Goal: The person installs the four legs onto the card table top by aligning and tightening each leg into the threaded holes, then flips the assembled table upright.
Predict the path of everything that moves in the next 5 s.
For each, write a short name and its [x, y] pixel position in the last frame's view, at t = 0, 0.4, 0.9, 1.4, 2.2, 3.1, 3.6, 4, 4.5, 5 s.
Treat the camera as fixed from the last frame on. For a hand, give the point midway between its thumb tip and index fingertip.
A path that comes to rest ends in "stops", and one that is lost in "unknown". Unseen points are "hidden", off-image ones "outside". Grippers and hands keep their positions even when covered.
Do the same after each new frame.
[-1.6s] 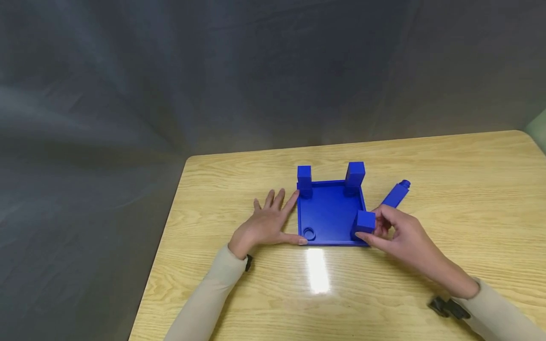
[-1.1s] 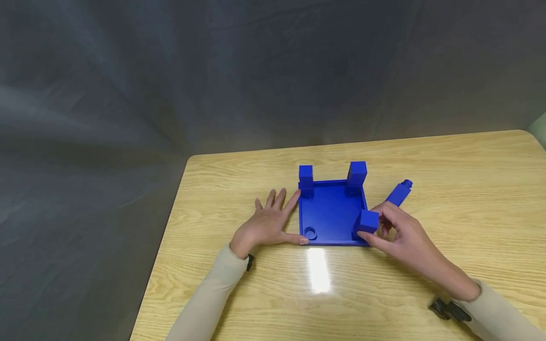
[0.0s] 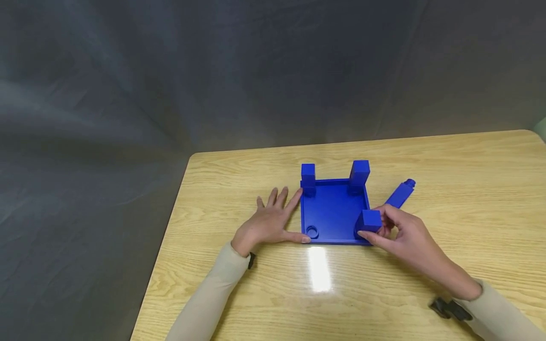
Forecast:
blue table leg: [400, 195] [400, 195] [400, 195] [400, 195] [397, 202] [394, 208] [401, 204] [408, 211] [412, 222] [406, 236]
right hand: [376, 232] [378, 233] [377, 231] [399, 217] [397, 209] [397, 212] [404, 207] [412, 207] [423, 215] [417, 235]

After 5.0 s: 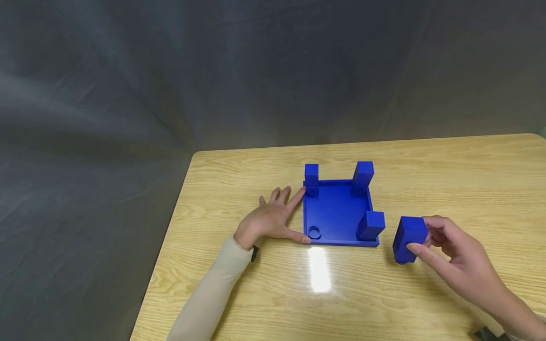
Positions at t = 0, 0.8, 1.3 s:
blue table leg: [409, 239] [370, 248] [345, 246]
right hand: [421, 237] [379, 252] [356, 248]

